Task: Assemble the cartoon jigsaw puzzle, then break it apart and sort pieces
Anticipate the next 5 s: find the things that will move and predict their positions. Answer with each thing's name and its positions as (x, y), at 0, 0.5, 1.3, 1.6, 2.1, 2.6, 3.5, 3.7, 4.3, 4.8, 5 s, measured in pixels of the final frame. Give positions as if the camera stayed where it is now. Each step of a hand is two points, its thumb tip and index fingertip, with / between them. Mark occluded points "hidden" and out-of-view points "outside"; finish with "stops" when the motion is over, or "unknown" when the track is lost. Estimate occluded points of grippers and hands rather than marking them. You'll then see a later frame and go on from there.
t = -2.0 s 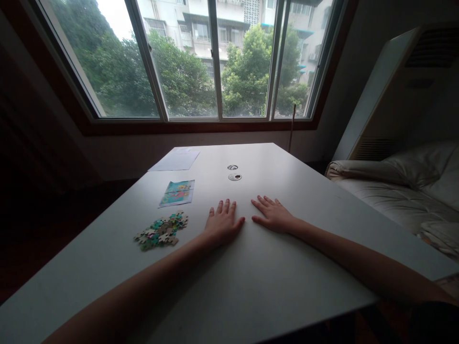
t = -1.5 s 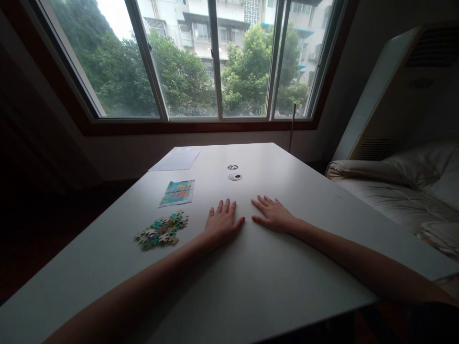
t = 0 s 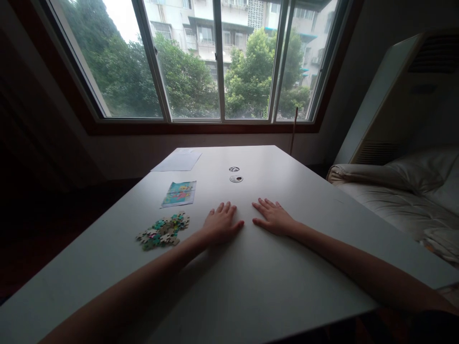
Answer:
pile of jigsaw pieces: (164, 232) (168, 230) (208, 225) (234, 229) (233, 232) (237, 236) (243, 234) stops
cartoon reference picture: (179, 194) (179, 194) (179, 194) (179, 194) (179, 194) (179, 194) (179, 194) (179, 194) (217, 195) stops
left hand: (243, 222)/(236, 207) (172, 220)/(166, 209) (216, 230)/(214, 212) (242, 236)/(242, 217) (224, 245)/(224, 211) (237, 256)/(237, 215) (242, 226)/(241, 215) (219, 206)/(214, 198) (208, 212)/(208, 209) (203, 207)/(206, 208) (200, 205)/(201, 206)
right hand: (253, 220)/(253, 203) (256, 217)/(254, 203) (262, 210)/(257, 200) (259, 217)/(254, 214) (252, 231)/(243, 218) (251, 263)/(242, 215) (260, 256)/(245, 217) (260, 256)/(244, 218) (255, 230)/(245, 215) (245, 207)/(240, 202) (236, 206)/(230, 202)

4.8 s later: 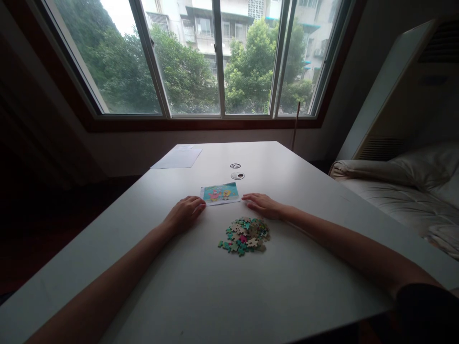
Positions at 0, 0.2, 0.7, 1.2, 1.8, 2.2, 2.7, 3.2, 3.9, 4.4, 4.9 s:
left hand: (204, 206)/(207, 207) (201, 204)/(201, 205) (198, 204)/(197, 205) (198, 203)/(196, 204) (196, 203)/(196, 202) (216, 212)/(218, 211) (241, 220)/(248, 219) (247, 227)/(251, 229) (249, 225)/(248, 227) stops
right hand: (248, 206)/(242, 200) (238, 205)/(232, 200) (235, 203)/(229, 200) (235, 202)/(229, 199) (238, 197)/(232, 196) (261, 222)/(256, 215) (262, 232)/(261, 224) (257, 223)/(254, 219) stops

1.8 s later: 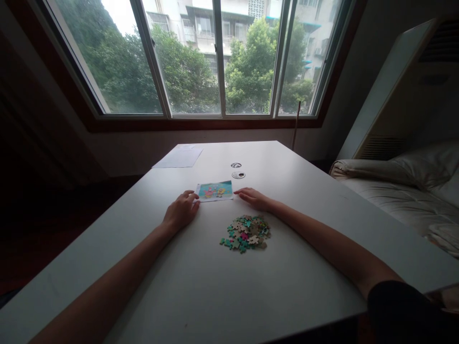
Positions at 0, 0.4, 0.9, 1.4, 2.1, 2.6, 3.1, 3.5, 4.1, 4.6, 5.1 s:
olive green jigsaw piece: hidden hidden hidden (255, 217) (251, 216) (251, 217) (251, 218) (260, 203) (263, 199) (259, 195) (241, 178)
left hand: (198, 201)/(198, 200) (218, 210)/(220, 209) (243, 217)/(249, 216) (249, 224)/(252, 226) (250, 222)/(250, 224) (250, 220)/(248, 224) (249, 220)/(249, 225) (240, 212)/(241, 217) (237, 212)/(239, 217) (236, 210)/(237, 215) (234, 208)/(235, 215)
right hand: (239, 195)/(234, 195) (262, 220)/(257, 213) (264, 229)/(262, 221) (259, 220)/(255, 216) (256, 219)/(256, 217) (257, 221)/(256, 217) (257, 221)/(255, 219) (267, 206)/(266, 205) (270, 201)/(269, 201) (265, 197)/(264, 197) (245, 179)/(245, 179)

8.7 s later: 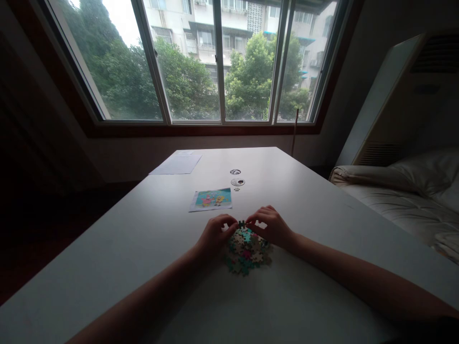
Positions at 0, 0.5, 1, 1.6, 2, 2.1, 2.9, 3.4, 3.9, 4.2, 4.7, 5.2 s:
green patterned jigsaw piece: (242, 225) (256, 202) (254, 202) (239, 208) stops
teal jigsaw piece: hidden hidden hidden hidden hidden hidden hidden (248, 228) (247, 229) (246, 223) (247, 224) (255, 211)
left hand: (238, 225)/(239, 229) (239, 227)/(243, 220) (241, 230)/(246, 226) (241, 231)/(247, 227) (241, 232)/(247, 227) (241, 232)/(247, 227) (242, 232)/(246, 227) (244, 230)/(246, 231) (245, 231)/(245, 233) (241, 226)/(242, 228) (241, 226)/(243, 228) (234, 221)/(234, 225)
right hand: (248, 226)/(248, 224) (263, 206)/(261, 206) (261, 204)/(260, 205) (243, 207)/(243, 208) (242, 208)/(241, 206) (242, 208)/(241, 206) (254, 228)/(256, 224) (254, 229)/(255, 230) (254, 232)/(253, 232) (254, 229)/(253, 221) (255, 226)/(254, 224) (264, 214)/(263, 213)

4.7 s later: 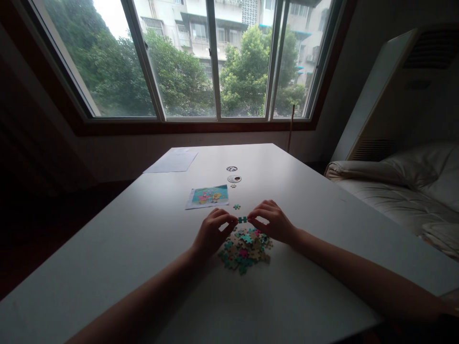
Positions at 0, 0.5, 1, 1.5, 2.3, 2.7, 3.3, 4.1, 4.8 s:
teal jigsaw piece: (242, 220) (251, 207) (247, 208) (238, 212) stops
teal jigsaw piece: hidden hidden hidden hidden hidden hidden (240, 226) (237, 225) (250, 199)
left hand: (237, 223)/(239, 224) (230, 218)/(230, 221) (229, 220)/(230, 224) (224, 221)/(224, 226) (226, 221)/(226, 226) (230, 225)/(230, 229) (239, 228)/(239, 232) (236, 227)/(235, 233) (222, 220)/(222, 227)
right hand: (250, 221)/(250, 220) (260, 210)/(258, 209) (255, 210)/(254, 211) (245, 212)/(243, 213) (264, 227)/(258, 224) (258, 222)/(258, 221) (247, 237)/(245, 237) (244, 232)/(242, 223) (257, 207)/(256, 202)

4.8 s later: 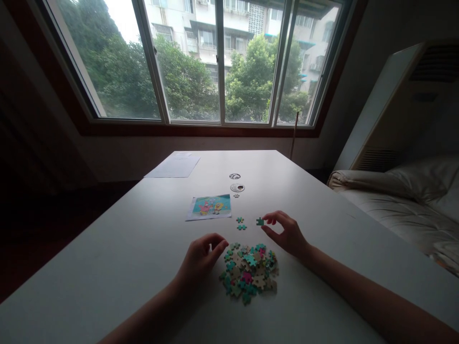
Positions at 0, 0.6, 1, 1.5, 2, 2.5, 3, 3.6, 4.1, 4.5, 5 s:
teal jigsaw piece: (260, 222) (237, 198) stops
teal jigsaw edge piece: hidden hidden hidden hidden hidden hidden (251, 234) (242, 236) (240, 233) (252, 212) (254, 222)
left hand: (227, 242)/(226, 250) (231, 232)/(231, 238) (234, 237)/(234, 244) (235, 238)/(234, 245) (235, 232)/(234, 239) (235, 236)/(234, 243) (237, 236)/(237, 242) (238, 236)/(237, 241) (237, 233)/(236, 239) stops
right hand: (265, 227)/(264, 221) (240, 201)/(241, 199) (239, 202)/(240, 200) (242, 200)/(241, 198) (268, 253)/(257, 240) (261, 250)/(257, 243) (256, 237)/(254, 232) (247, 235)/(247, 233) (247, 236)/(246, 234) (258, 216)/(258, 216) (259, 222)/(260, 222)

